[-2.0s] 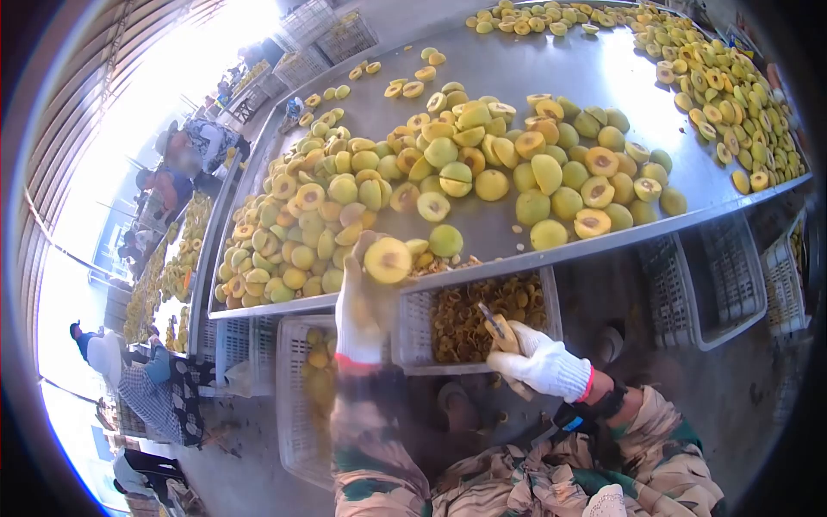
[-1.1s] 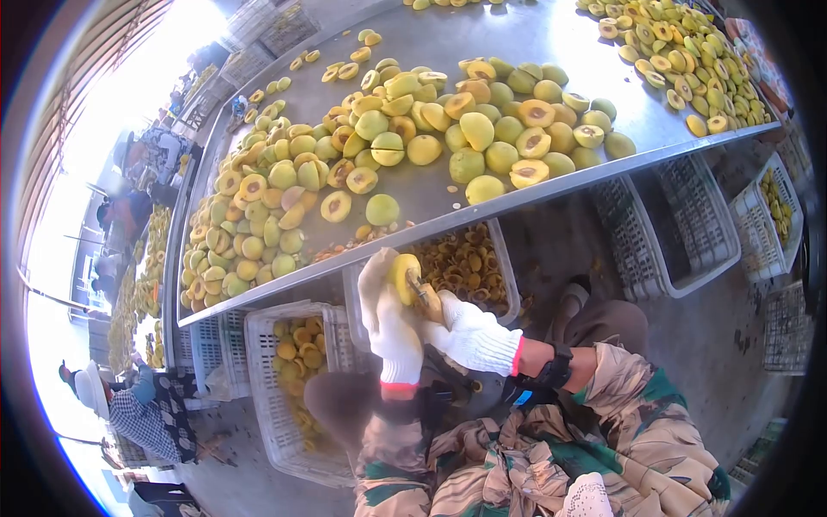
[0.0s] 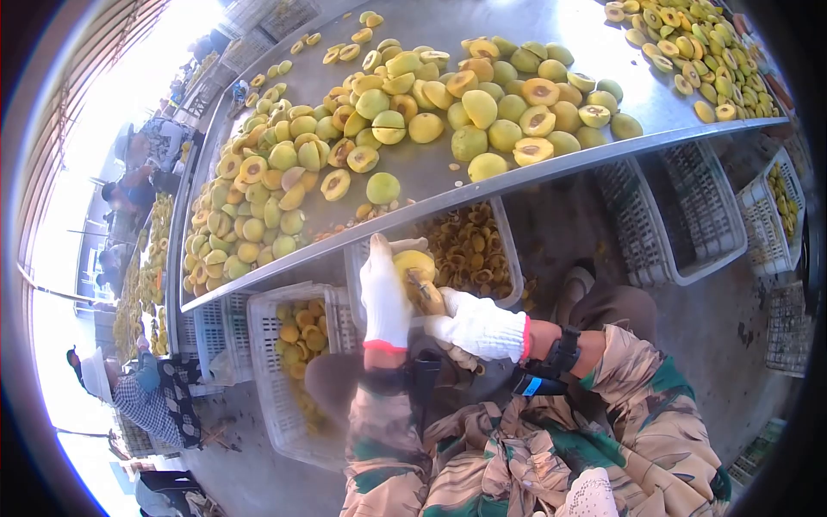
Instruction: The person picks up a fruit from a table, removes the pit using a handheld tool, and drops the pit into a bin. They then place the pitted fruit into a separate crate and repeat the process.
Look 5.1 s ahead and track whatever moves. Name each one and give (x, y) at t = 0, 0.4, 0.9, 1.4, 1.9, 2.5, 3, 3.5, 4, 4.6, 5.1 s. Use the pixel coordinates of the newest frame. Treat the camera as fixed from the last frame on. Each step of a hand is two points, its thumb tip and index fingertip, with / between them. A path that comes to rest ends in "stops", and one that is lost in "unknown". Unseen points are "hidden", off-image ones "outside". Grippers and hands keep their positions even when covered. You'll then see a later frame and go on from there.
wooden-handled pitting tool: (429, 295) (432, 296) (430, 304) (418, 306) (433, 270) (478, 251) (464, 264) (437, 283) (435, 282) (432, 298) (442, 285)
yellow peach half: (413, 269) (418, 271) (419, 273) (410, 278) (337, 308) hidden hidden hidden hidden hidden hidden
yellow peach half: (335, 185) (335, 185) (335, 185) (335, 185) (335, 185) (339, 183) (337, 245) (396, 264) (410, 263) (409, 273) hidden
left hand: (373, 238)/(417, 244) (383, 233)/(428, 249) (386, 231)/(427, 247) (378, 236)/(424, 251) (300, 288)/(331, 277) (344, 188)/(325, 175) (332, 248)/(330, 222) (366, 248)/(391, 239) (380, 248)/(403, 233) (365, 253)/(409, 250) (273, 290)/(257, 291)
right hand: (429, 325)/(431, 321) (433, 327)/(431, 325) (427, 330)/(438, 329) (418, 339)/(431, 336) (435, 298)/(447, 306) (488, 268)/(487, 237) (454, 288)/(461, 272) (428, 300)/(440, 305) (426, 300)/(433, 316) (427, 315)/(440, 333) (443, 307)/(456, 322)

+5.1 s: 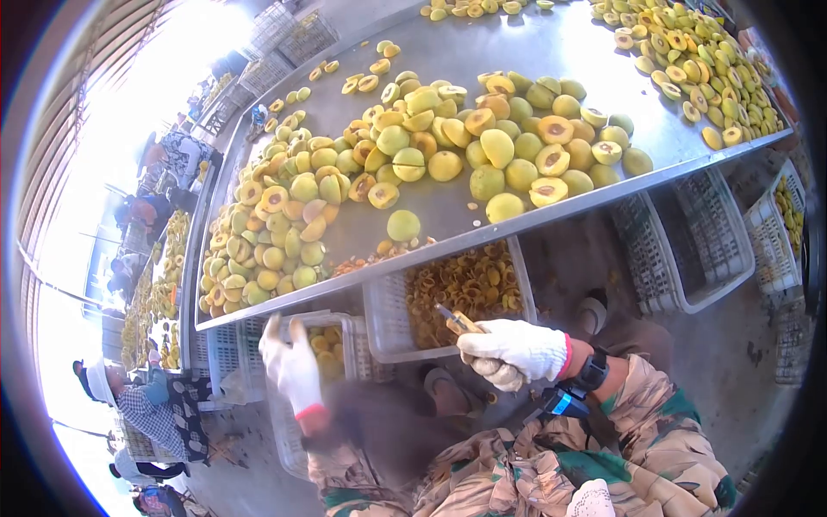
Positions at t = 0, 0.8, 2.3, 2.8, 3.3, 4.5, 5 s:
wooden-handled pitting tool: (461, 324) (477, 284) (462, 325) (445, 318) (474, 306) (461, 308) (470, 287)
green peach half: (403, 226) (418, 261) (443, 301) (419, 294) hidden hidden hidden
yellow-green peach half: (382, 195) (382, 195) (382, 195) (382, 195) (382, 195) (423, 290) (446, 305)
left hand: (296, 321)/(278, 321) (401, 265)/(418, 233) (413, 275)/(452, 280) (382, 282)/(422, 277) (356, 214)/(334, 201) (388, 291)/(415, 269) (416, 300)/(431, 275)
right hand: (462, 345)/(474, 358) (470, 305)/(478, 320) (460, 341)/(471, 357) (452, 332)/(462, 351) (468, 324)/(483, 340) (452, 329)/(460, 341) (456, 308)/(465, 296)

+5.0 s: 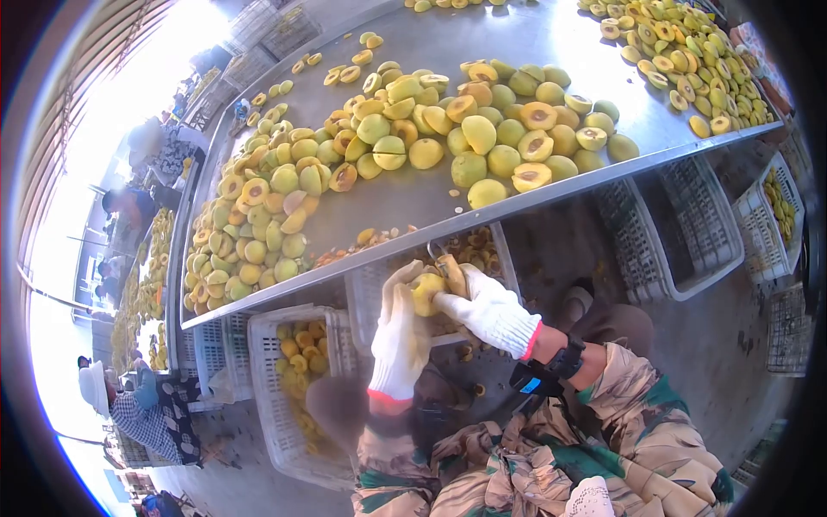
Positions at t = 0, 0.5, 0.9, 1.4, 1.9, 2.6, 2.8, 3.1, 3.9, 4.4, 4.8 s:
wooden-handled pitting tool: (452, 274) (444, 303) (441, 318) (441, 315) (442, 320) (444, 321) (440, 319) (444, 322) (444, 324) (451, 315) (446, 322)
yellow-green peach half: (428, 293) (401, 292) (405, 299) (413, 293) (418, 294) (420, 293) (418, 299) (426, 293) (435, 296) (441, 289) (435, 294)
left hand: (396, 287)/(412, 263) (383, 307)/(384, 264) (395, 305)/(396, 269) (401, 289)/(401, 268) (411, 277)/(420, 278) (402, 276)/(420, 275) (393, 265)/(426, 277) (419, 268)/(429, 280) (416, 268)/(440, 274) (407, 251)/(446, 266) (400, 258)/(446, 270)
right hand: (438, 295)/(448, 283) (437, 327)/(447, 304) (435, 339)/(448, 321) (440, 337)/(453, 322) (435, 346)/(440, 350) (435, 346)/(441, 350) (437, 347)/(445, 352) (438, 347)/(446, 351) (439, 348)/(447, 349) (444, 339)/(453, 344) (440, 349)/(448, 352)

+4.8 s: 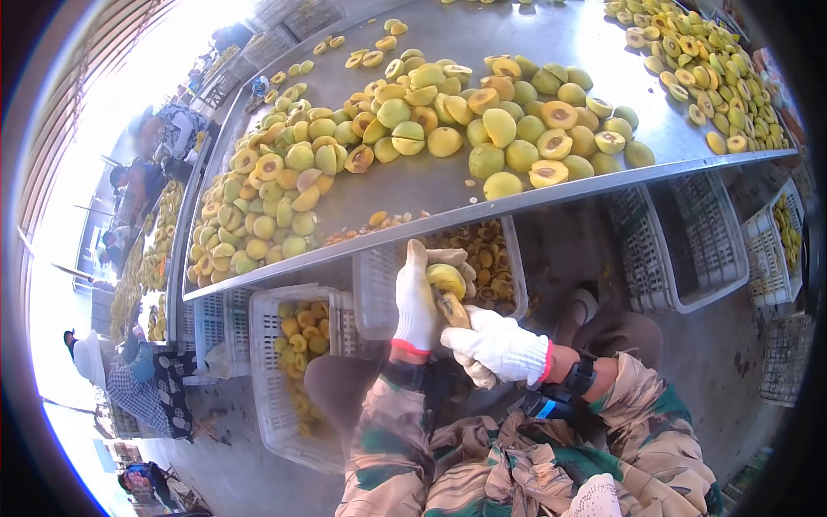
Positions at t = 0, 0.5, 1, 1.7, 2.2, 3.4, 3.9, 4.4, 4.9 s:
wooden-handled pitting tool: (454, 310) (458, 290) (446, 303) (497, 254) (527, 247) (453, 291) (448, 287) (441, 276) (445, 280)
yellow-green peach half: (445, 280) (390, 276) (275, 362) hidden hidden hidden hidden hidden hidden
orange-tinged peach half: (359, 159) (359, 159) (359, 159) (359, 159) (362, 157) (416, 288) (420, 299) (408, 301) (398, 295)
left hand: (413, 241)/(458, 258) (342, 261)/(385, 249) (276, 362)/(268, 351) (290, 224)/(286, 207) (359, 158)/(359, 144) (409, 280)/(413, 270) (408, 288)/(421, 297) (404, 298)/(406, 286) (389, 293)/(400, 283)
right hand: (445, 336)/(453, 341) (448, 314)/(461, 318) (441, 327)/(449, 324) (480, 276)/(487, 273) (508, 265)/(514, 266) (474, 296)/(466, 284) (469, 287)/(463, 277) (458, 284)/(456, 276) (465, 285)/(463, 275)

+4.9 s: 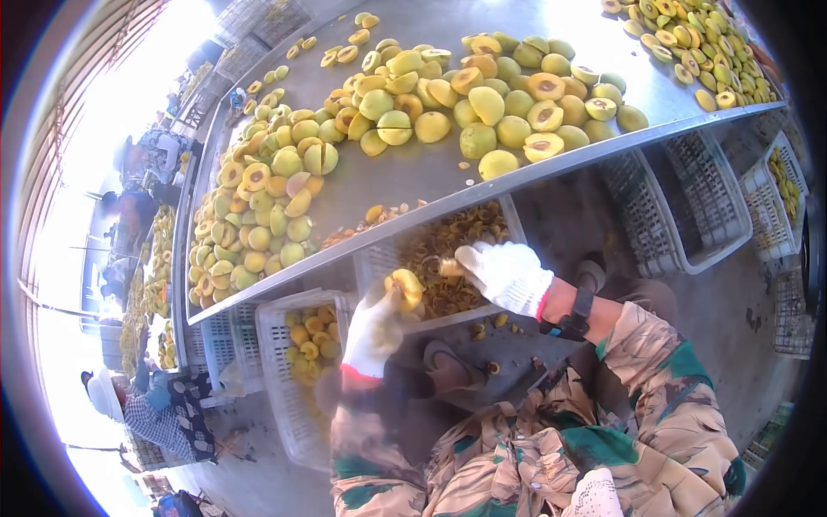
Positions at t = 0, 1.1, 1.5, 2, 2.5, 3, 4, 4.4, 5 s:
wooden-handled pitting tool: (451, 268) (453, 263) (459, 285) (465, 277) (463, 284) (466, 285) (460, 295) (465, 274) (462, 292)
orange-tinged peach half: (404, 290) (410, 288) (421, 267) (437, 260) (435, 265) (441, 264) (438, 275) (427, 270) (429, 283)
left hand: (395, 289)/(405, 277) (403, 291)/(408, 276) (397, 270)/(408, 256) (419, 272)/(424, 253) (424, 275)/(418, 256) (434, 278)/(421, 259) (405, 270)/(445, 261) (392, 270)/(428, 251) (403, 267)/(425, 256)
right hand: (472, 270)/(469, 261) (471, 279)/(469, 260) (453, 308)/(460, 315) (458, 296)/(459, 306) (457, 304)/(461, 313) (459, 306)/(464, 314) (459, 318)/(467, 318) (463, 294)/(475, 276) (462, 314)/(471, 298)

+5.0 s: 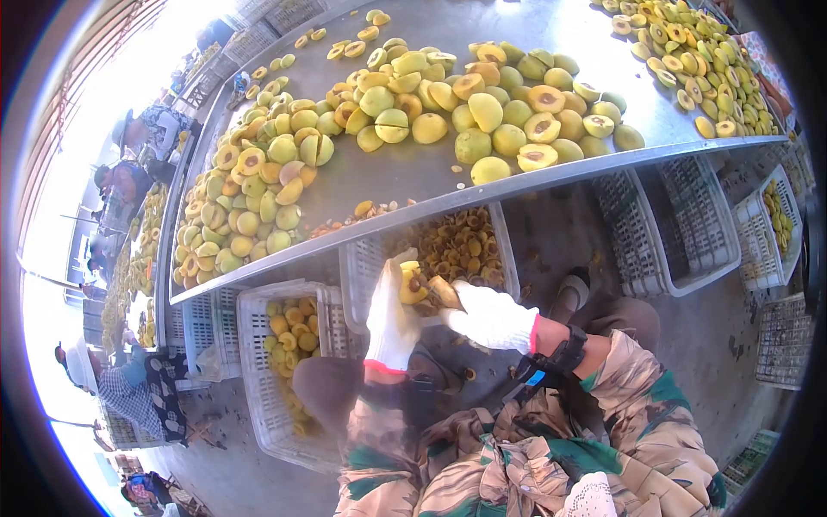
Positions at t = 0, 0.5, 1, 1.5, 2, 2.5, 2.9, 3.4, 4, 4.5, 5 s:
wooden-handled pitting tool: (443, 293) (442, 299) (441, 297) (442, 284) (442, 291) (438, 289) (440, 288) (440, 290) (436, 294) (427, 293) (444, 269)
orange-tinged peach half: (411, 282) (412, 282) (421, 283) (412, 269) (416, 273) (422, 264) (420, 261) (422, 267) (418, 266) (418, 266) (384, 271)
left hand: (387, 264)/(410, 255) (393, 257)/(415, 256) (409, 249)/(417, 263) (379, 244)/(411, 247) (391, 240)/(425, 254) (396, 233)/(421, 252) (394, 238)/(414, 251) (384, 243)/(423, 246) (378, 239)/(419, 243) (387, 235)/(424, 242) (361, 262)/(374, 258)
right hand: (441, 315)/(452, 301) (444, 323)/(453, 305) (441, 320)/(452, 306) (435, 310)/(443, 315) (442, 319)/(449, 319) (436, 310)/(450, 297) (432, 310)/(439, 306) (437, 314)/(443, 319) (433, 317)/(444, 326) (425, 315)/(443, 319) (443, 287)/(457, 274)

